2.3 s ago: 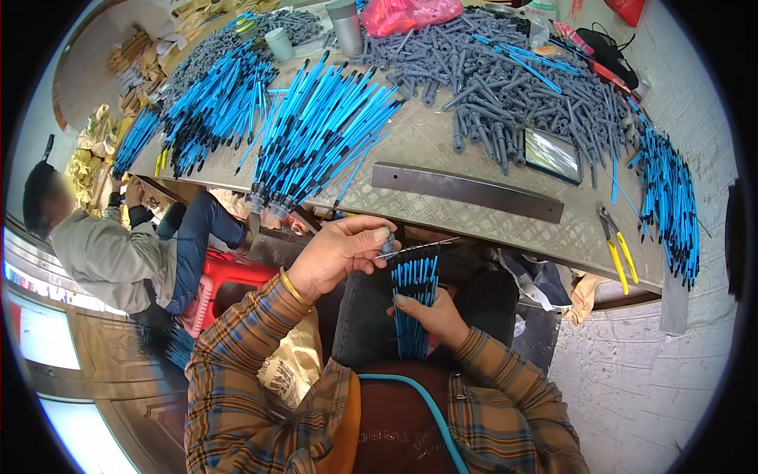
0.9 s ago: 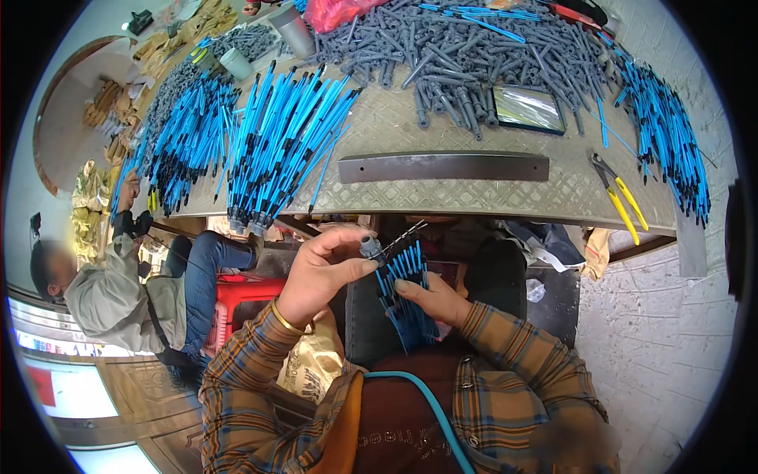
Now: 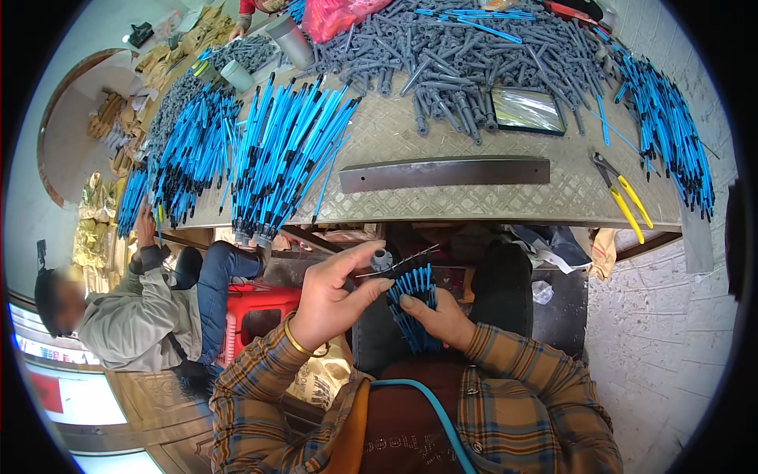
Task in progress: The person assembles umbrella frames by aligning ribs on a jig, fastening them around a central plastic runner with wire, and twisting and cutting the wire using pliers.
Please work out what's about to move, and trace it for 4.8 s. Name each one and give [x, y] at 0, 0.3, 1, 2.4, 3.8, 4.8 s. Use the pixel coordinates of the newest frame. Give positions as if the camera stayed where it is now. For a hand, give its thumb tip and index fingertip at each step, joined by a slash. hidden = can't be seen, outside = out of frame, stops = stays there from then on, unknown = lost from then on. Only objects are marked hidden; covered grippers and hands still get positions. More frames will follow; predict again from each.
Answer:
gray plastic runner: [381, 260] [393, 253] [397, 258] [395, 257] [384, 256] [383, 257]
left hand: [386, 287]/[380, 245] [395, 281]/[386, 241] [396, 288]/[391, 245] [388, 247]/[399, 240] [386, 273]/[389, 244] [391, 278]/[387, 246]

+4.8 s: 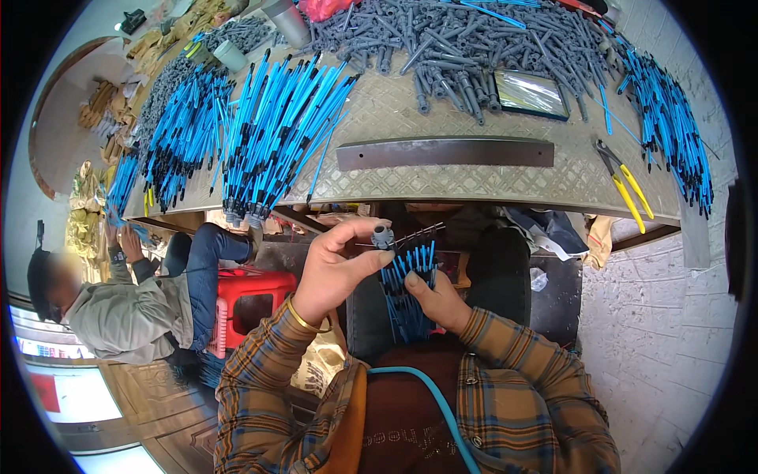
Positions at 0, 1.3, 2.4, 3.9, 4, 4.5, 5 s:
gray plastic runner: [383, 237] [383, 250] [372, 247] [361, 241] [359, 241] [377, 237] [371, 237]
left hand: [391, 259]/[387, 225] [380, 268]/[383, 236] [375, 268]/[387, 236] [390, 251]/[394, 233] [388, 251]/[390, 233] [387, 251]/[393, 214] [397, 241]/[389, 233]
right hand: [405, 275]/[395, 278] [403, 286]/[392, 295] [404, 284]/[392, 274] [402, 280]/[400, 276] [403, 281]/[402, 270] [413, 272]/[409, 277] [404, 279]/[414, 276]

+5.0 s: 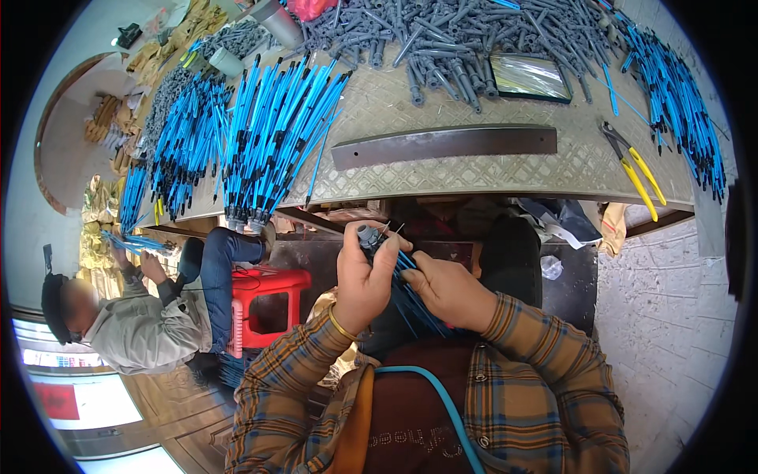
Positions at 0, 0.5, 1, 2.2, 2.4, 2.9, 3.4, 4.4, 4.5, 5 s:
bundle of blue umbrella ribs: [404, 275] [398, 274] [391, 285] [390, 303] [382, 303] [384, 293] [422, 312] [431, 289] [429, 291] [431, 303]
gray plastic runner: [370, 237] [367, 235] [348, 241] [347, 266] [344, 275] [360, 262] [405, 290] [424, 271] [420, 272] [421, 266]
left hand: [395, 240]/[388, 232] [384, 236]/[385, 229] [356, 245]/[374, 234] [370, 257]/[364, 258] [365, 267]/[356, 268] [391, 266]/[374, 263] [427, 293]/[413, 284] [439, 277]/[428, 257] [435, 279]/[425, 259] [440, 266]/[430, 264]
right hand: [406, 277]/[417, 273] [408, 272]/[416, 266] [396, 273]/[403, 266] [407, 272]/[399, 260] [436, 248]/[430, 244] [437, 249]/[434, 234] [423, 282]/[427, 276] [439, 275]/[437, 269] [436, 274]/[434, 269] [636, 171]/[639, 162]

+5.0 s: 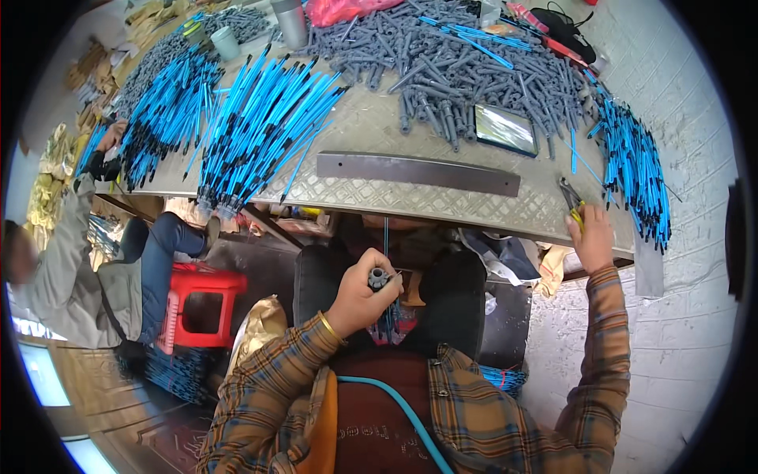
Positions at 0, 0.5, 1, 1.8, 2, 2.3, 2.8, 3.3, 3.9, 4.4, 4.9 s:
bundle of blue umbrella ribs: [386, 314] [384, 321] [382, 323] [394, 314] [403, 325] [396, 312] [391, 301] [378, 311] [381, 313] [379, 316] [377, 319]
gray plastic runner: [379, 278] [374, 287] [374, 290] [389, 300] [396, 313] [391, 302] [386, 288] [372, 296] [373, 303] [371, 307] [369, 311]
yellow-handled pliers: [577, 210] [440, 280] [430, 275] [434, 296] [451, 323] [443, 323] [440, 297] [425, 323] [430, 324] [430, 317] [430, 325]
left hand: [397, 281]/[388, 277] [395, 292]/[384, 287] [392, 295]/[382, 287] [407, 313]/[397, 294] [419, 332]/[408, 302] [414, 327]/[404, 299] [415, 315]/[406, 292] [397, 327]/[396, 294] [399, 336]/[402, 303] unknown
right hand: [580, 218]/[585, 211] [473, 289]/[464, 274] [456, 282]/[445, 268] [464, 308]/[457, 300] [472, 337]/[467, 335] [469, 349]/[445, 339] [472, 318]/[458, 299] [460, 348]/[437, 324] [457, 339]/[444, 348] [454, 328]/[447, 339] [449, 338]/[440, 349]

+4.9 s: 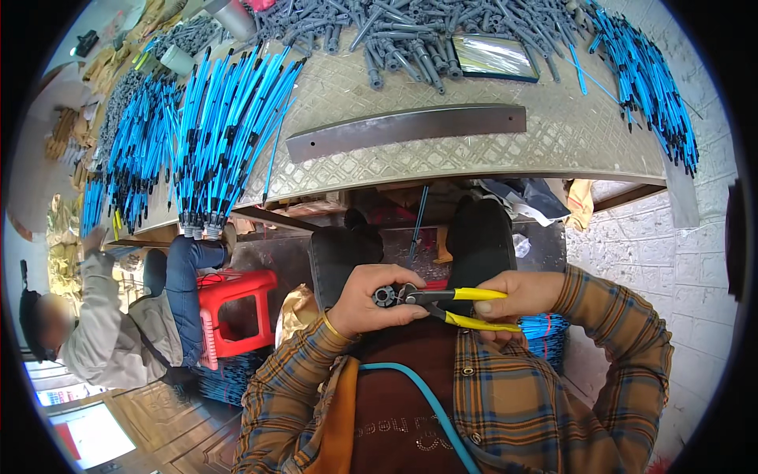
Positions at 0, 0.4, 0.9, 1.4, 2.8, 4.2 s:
bundle of blue umbrella ribs: [394, 303] [395, 297] [383, 302] [382, 302] [363, 301] [378, 293]
gray plastic runner: [384, 296] [378, 289] [348, 277] [352, 280] [327, 289] [360, 286]
yellow-handled pliers: [450, 306] [450, 291] [419, 269] [428, 279] [383, 258] [432, 293]
left hand: [420, 314]/[418, 288] [417, 301]/[414, 276] [340, 274]/[381, 244] [343, 286]/[387, 252] [374, 304]/[364, 264] [393, 297]/[385, 265]
right hand: [478, 312]/[471, 322] [474, 316]/[476, 301] [446, 298]/[461, 276] [457, 309]/[476, 286] [393, 286]/[391, 272] [455, 319]/[459, 307]

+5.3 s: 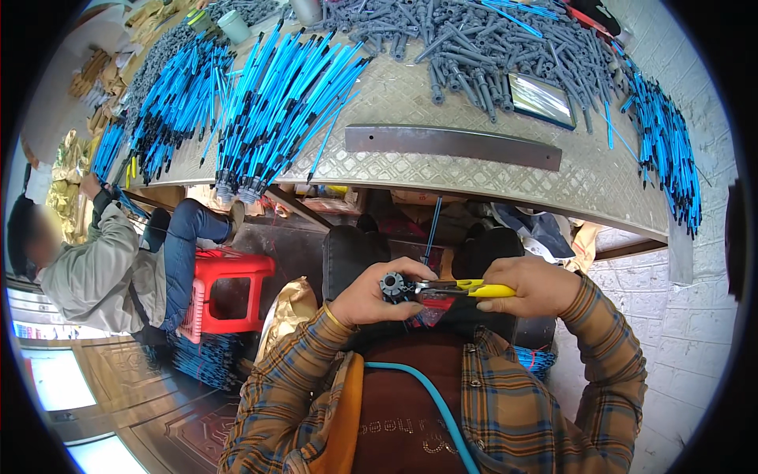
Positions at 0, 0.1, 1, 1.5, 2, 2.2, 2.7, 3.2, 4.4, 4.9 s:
bundle of blue umbrella ribs: [409, 296] [409, 295] [416, 277] [436, 272] [413, 289] [414, 292] [422, 289] [421, 289] [421, 302] [419, 301]
gray plastic runner: [393, 284] [393, 282] [403, 270] [427, 263] [407, 276] [404, 271] [401, 264] [407, 269] [410, 288] [400, 272]
yellow-handled pliers: [462, 288] [463, 287] [465, 287] [499, 277] [464, 312] [462, 300] [471, 290] [462, 307] [471, 313] [467, 298]
left hand: [418, 311]/[431, 281] [419, 311]/[432, 280] [427, 289]/[426, 270] [448, 299]/[451, 274] [427, 312]/[433, 277] [430, 308]/[432, 271] [427, 302]/[431, 266] [427, 309]/[431, 272] [434, 323]/[441, 300] [428, 304]/[427, 285]
right hand: [486, 313]/[486, 295] [487, 312]/[488, 293] [456, 304]/[458, 300] [496, 320]/[485, 282] [495, 334]/[471, 324] [495, 341]/[464, 329] [491, 328]/[470, 284] [483, 330]/[467, 298] [495, 320]/[485, 332] [480, 322]/[484, 312]

